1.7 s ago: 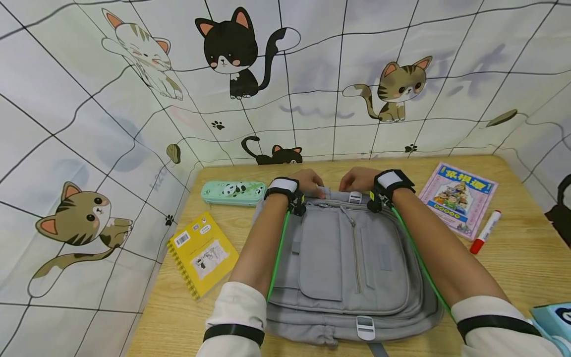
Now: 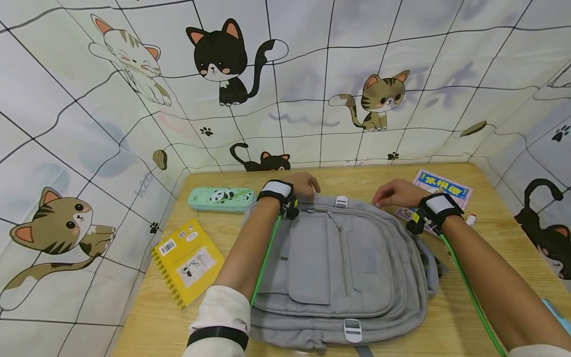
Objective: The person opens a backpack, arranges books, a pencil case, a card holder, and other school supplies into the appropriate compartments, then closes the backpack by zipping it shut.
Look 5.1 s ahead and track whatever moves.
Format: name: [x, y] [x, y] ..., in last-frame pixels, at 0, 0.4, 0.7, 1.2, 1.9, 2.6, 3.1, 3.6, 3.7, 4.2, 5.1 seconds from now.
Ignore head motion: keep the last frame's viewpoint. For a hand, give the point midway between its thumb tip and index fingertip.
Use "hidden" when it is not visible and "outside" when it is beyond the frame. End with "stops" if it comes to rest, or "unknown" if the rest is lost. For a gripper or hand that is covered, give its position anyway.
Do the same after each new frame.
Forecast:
grey backpack: [341, 268] [337, 267] [338, 268] [337, 269] [337, 269] [337, 269] [336, 269] [332, 269] [333, 269] [334, 267] [347, 258]
left hand: [324, 194] [364, 211] [362, 207] [362, 205] [362, 206] [362, 205] [362, 205] [308, 204] [292, 208] [262, 220] [291, 257]
right hand: [378, 205] [377, 207] [380, 208] [396, 215] [409, 227] [421, 236] [436, 256] [382, 214] [370, 208] [353, 213] [360, 197]

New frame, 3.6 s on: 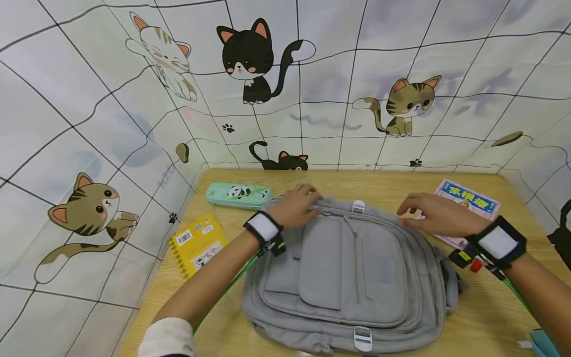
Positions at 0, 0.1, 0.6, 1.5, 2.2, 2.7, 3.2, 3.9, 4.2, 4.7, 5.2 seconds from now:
grey backpack: [346, 274] [347, 274] [348, 272] [363, 264] [368, 260] [358, 246] stops
left hand: [325, 206] [309, 209] [278, 219] [305, 259] [311, 237] [317, 202] unknown
right hand: [402, 222] [390, 215] [371, 219] [379, 203] [409, 217] [419, 224] [419, 226] [398, 320] stops

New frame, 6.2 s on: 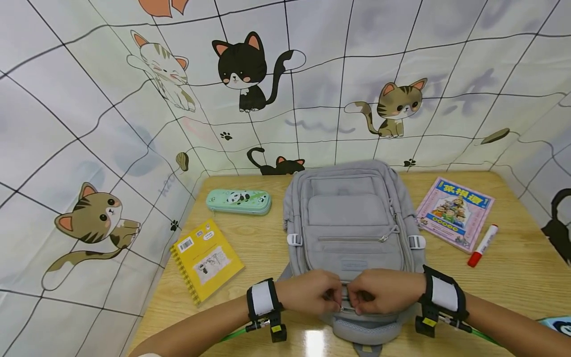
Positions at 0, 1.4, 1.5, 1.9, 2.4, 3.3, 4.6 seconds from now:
left hand: [341, 308] [314, 294] [311, 289] [306, 279] [301, 267] [289, 251] [288, 228]
right hand: [361, 312] [341, 309] [342, 310] [345, 312] stops

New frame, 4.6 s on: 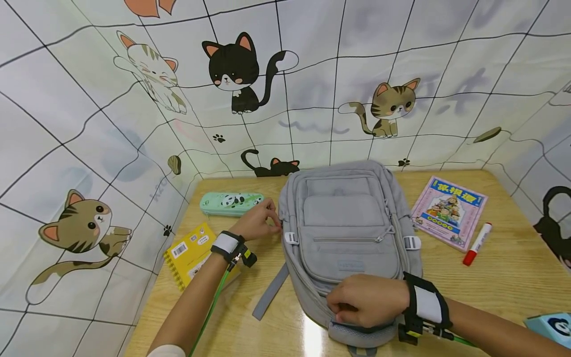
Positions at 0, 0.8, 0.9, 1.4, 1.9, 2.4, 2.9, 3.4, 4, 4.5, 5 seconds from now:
grey backpack: [349, 246] [346, 248] [346, 247] [347, 249] [343, 246] [343, 244] [344, 244] [345, 234] [343, 241] stops
pink illustrated book: [449, 211] [449, 211] [449, 211] [449, 211] [448, 212] [445, 206] [405, 240] [332, 303] [353, 250] [328, 249] [324, 252]
left hand: [283, 230] [330, 269] [333, 271] [326, 256] [317, 230] [319, 227] [322, 219] [325, 207] [325, 209] stops
right hand: [343, 319] [340, 268] [339, 263] [390, 193] [462, 192] [468, 185] unknown

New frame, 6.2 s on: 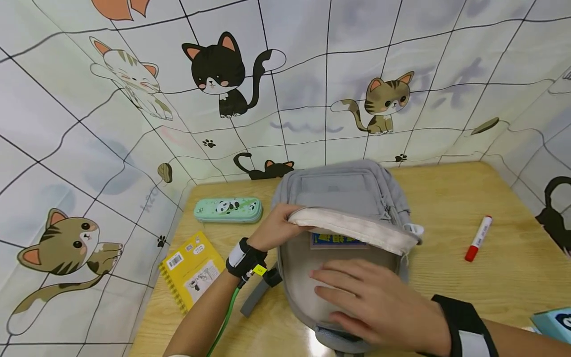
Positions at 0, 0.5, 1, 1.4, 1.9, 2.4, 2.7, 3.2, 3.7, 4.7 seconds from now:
yellow spiral notebook: [194, 272] [194, 272] [201, 278] [203, 273] [207, 272] [210, 269] [211, 258] [326, 304] [347, 292] [338, 267]
left hand: [320, 223] [314, 235] [192, 253] [198, 258] [197, 266] [203, 250] [199, 232] [316, 263] [352, 262] [331, 255]
right hand: [325, 294] [353, 232] [352, 232] [354, 233] [352, 234] [350, 234] [350, 229] [353, 221] [352, 214] [347, 217]

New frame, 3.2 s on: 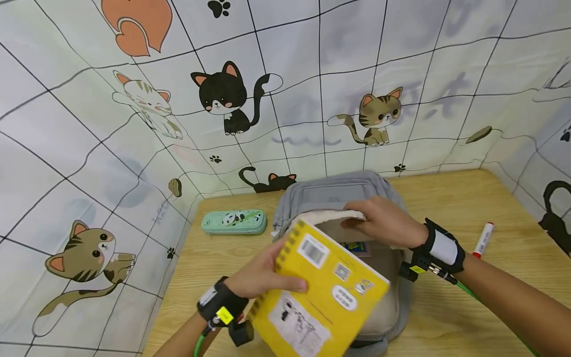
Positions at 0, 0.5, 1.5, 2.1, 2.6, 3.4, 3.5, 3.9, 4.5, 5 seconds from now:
yellow spiral notebook: [317, 297] [344, 294] [335, 271] [335, 268] [345, 255] [337, 256] [337, 256] hidden hidden hidden
left hand: [312, 265] [351, 267] [331, 261] [352, 290] [356, 262] [305, 270] [285, 268] [274, 241] [280, 245] [281, 245]
right hand: [349, 226] [347, 219] [342, 222] [343, 226] [344, 228] [341, 239] [344, 248] [354, 322] [311, 261] [281, 228]

